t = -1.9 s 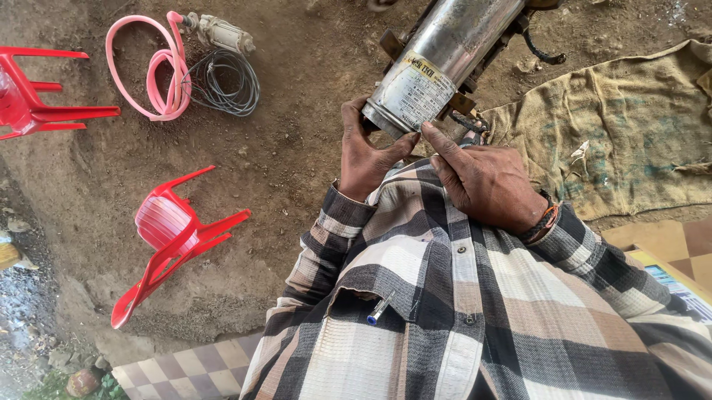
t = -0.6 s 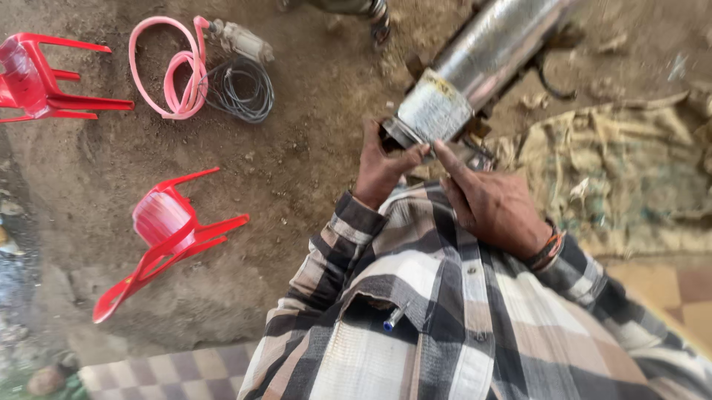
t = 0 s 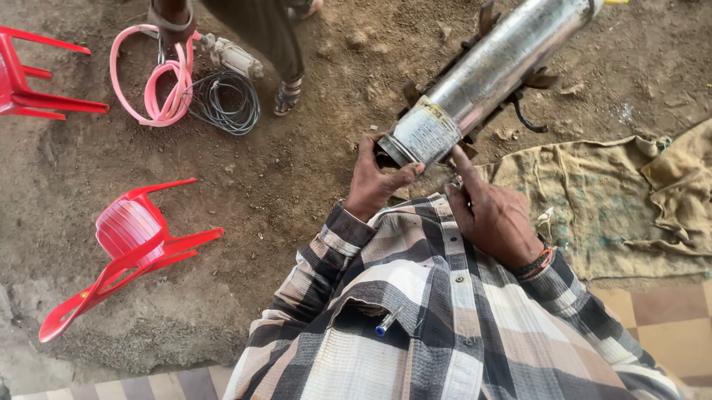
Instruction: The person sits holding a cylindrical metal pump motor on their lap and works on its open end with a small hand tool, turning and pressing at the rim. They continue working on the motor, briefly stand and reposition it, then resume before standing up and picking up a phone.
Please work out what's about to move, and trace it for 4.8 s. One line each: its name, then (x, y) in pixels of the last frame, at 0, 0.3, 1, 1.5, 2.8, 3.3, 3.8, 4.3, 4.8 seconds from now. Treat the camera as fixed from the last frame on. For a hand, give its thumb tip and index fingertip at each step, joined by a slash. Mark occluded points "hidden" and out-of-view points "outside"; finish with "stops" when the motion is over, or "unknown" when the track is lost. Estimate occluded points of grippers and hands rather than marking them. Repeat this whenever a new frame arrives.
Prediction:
left hand: (416, 172)/(391, 138) (417, 170)/(389, 138) (418, 172)/(390, 139) (430, 180)/(389, 130) (432, 187)/(381, 119) (434, 190)/(423, 138) (426, 186)/(422, 138) (425, 182)/(424, 135) (429, 183)/(424, 131)

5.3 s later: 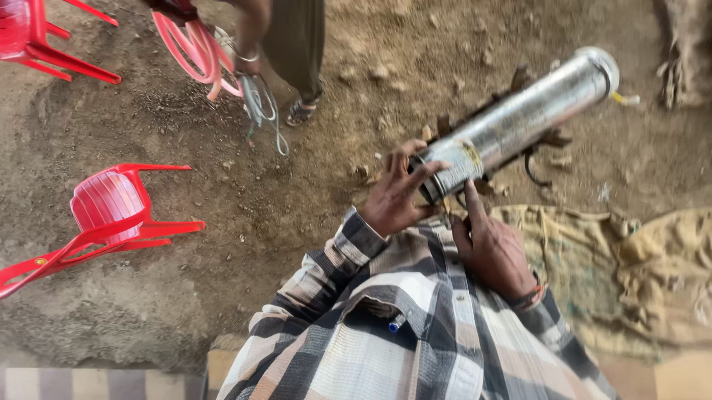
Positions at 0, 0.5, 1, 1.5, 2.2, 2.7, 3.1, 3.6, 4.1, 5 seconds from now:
cylindrical steel pump motor: (517, 122) (512, 123) (513, 124) (509, 126) (511, 128) (505, 127) (501, 128) (510, 131) (508, 133) (497, 129)
left hand: (443, 216)/(445, 166) (440, 203)/(444, 157) (441, 204)/(446, 157) (438, 203)/(444, 158) (438, 200)/(444, 156) (427, 202)/(440, 152) (426, 200)/(442, 147) (424, 208)/(442, 159) (425, 212)/(439, 162) (420, 204)/(433, 158)
right hand: (457, 223)/(477, 179) (464, 209)/(481, 167) (461, 207)/(482, 162) (454, 210)/(477, 164) (452, 213)/(475, 167) (454, 217)/(479, 173) (448, 223)/(480, 176) (454, 225)/(477, 181) (444, 224)/(472, 183) (449, 225)/(476, 183)

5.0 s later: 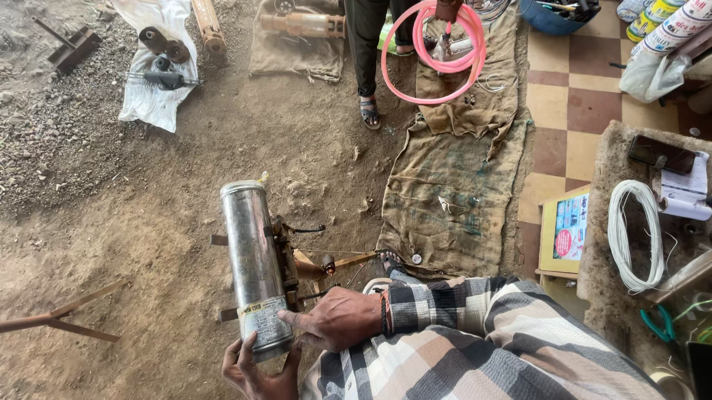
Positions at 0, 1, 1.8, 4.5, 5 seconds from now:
cylindrical steel pump motor: (254, 269) (250, 261) (247, 254) hidden hidden
right hand: (308, 343)/(283, 306) (320, 339)/(310, 332) (318, 346)/(286, 321) (326, 326)/(332, 323) (318, 337)/(331, 329)

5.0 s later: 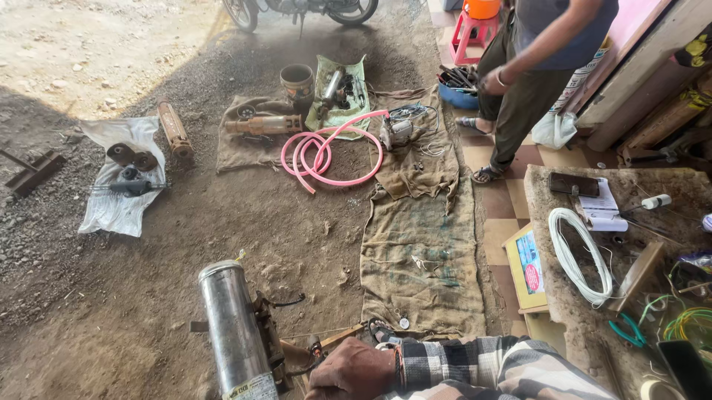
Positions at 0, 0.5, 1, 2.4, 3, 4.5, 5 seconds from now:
right hand: (314, 397)/(326, 389) outside/(328, 392) outside outside outside outside (299, 372)/(290, 378)

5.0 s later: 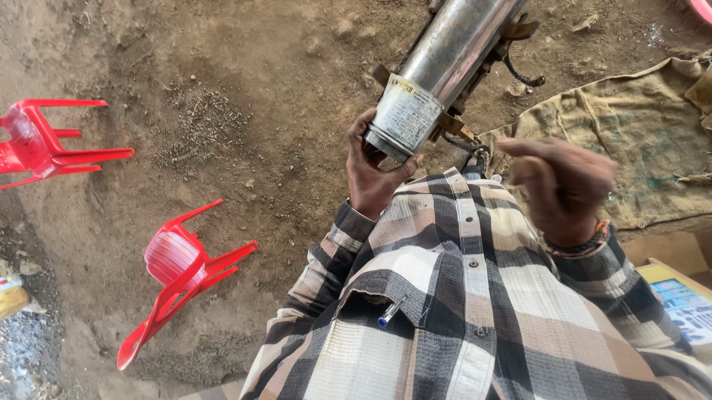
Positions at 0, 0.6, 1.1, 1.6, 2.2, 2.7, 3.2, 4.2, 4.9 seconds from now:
cylindrical steel pump motor: (449, 53) (451, 49) (449, 50) (440, 61) (442, 61) (442, 59) (445, 58) (447, 35) (461, 24)
right hand: (520, 161)/(501, 151) (433, 187)/(422, 153) (432, 189)/(420, 156) (438, 179)/(426, 147) (438, 180)/(430, 135) (442, 178)/(431, 134) (447, 177)/(433, 137) (445, 182)/(438, 153) (452, 182)/(441, 155)

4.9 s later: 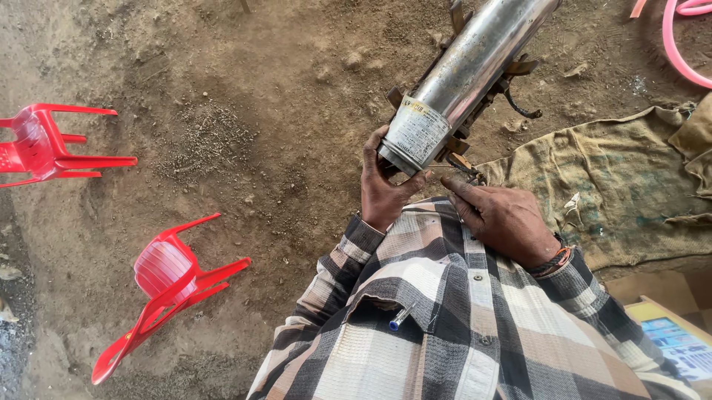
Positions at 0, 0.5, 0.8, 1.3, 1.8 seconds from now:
cylindrical steel pump motor: (467, 67) (479, 64) (487, 56) (492, 63) (482, 64)
left hand: (430, 178)/(388, 127) (432, 175)/(391, 127) (435, 171)/(402, 123) (442, 172)/(415, 132) (433, 174)/(405, 133)
right hand: (454, 203)/(444, 178) (459, 202)/(450, 176) (465, 200)/(457, 175) (518, 192)/(518, 170) (523, 196)/(525, 176)

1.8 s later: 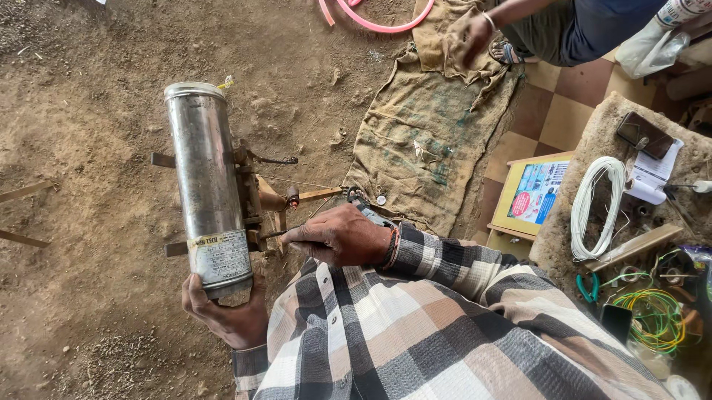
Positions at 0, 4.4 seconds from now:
cylindrical steel pump motor: (207, 187) (181, 240)
left hand: (258, 272)/(195, 281) (314, 304)/(314, 319)
right hand: (300, 251)/(286, 241) (463, 8)/(451, 39)

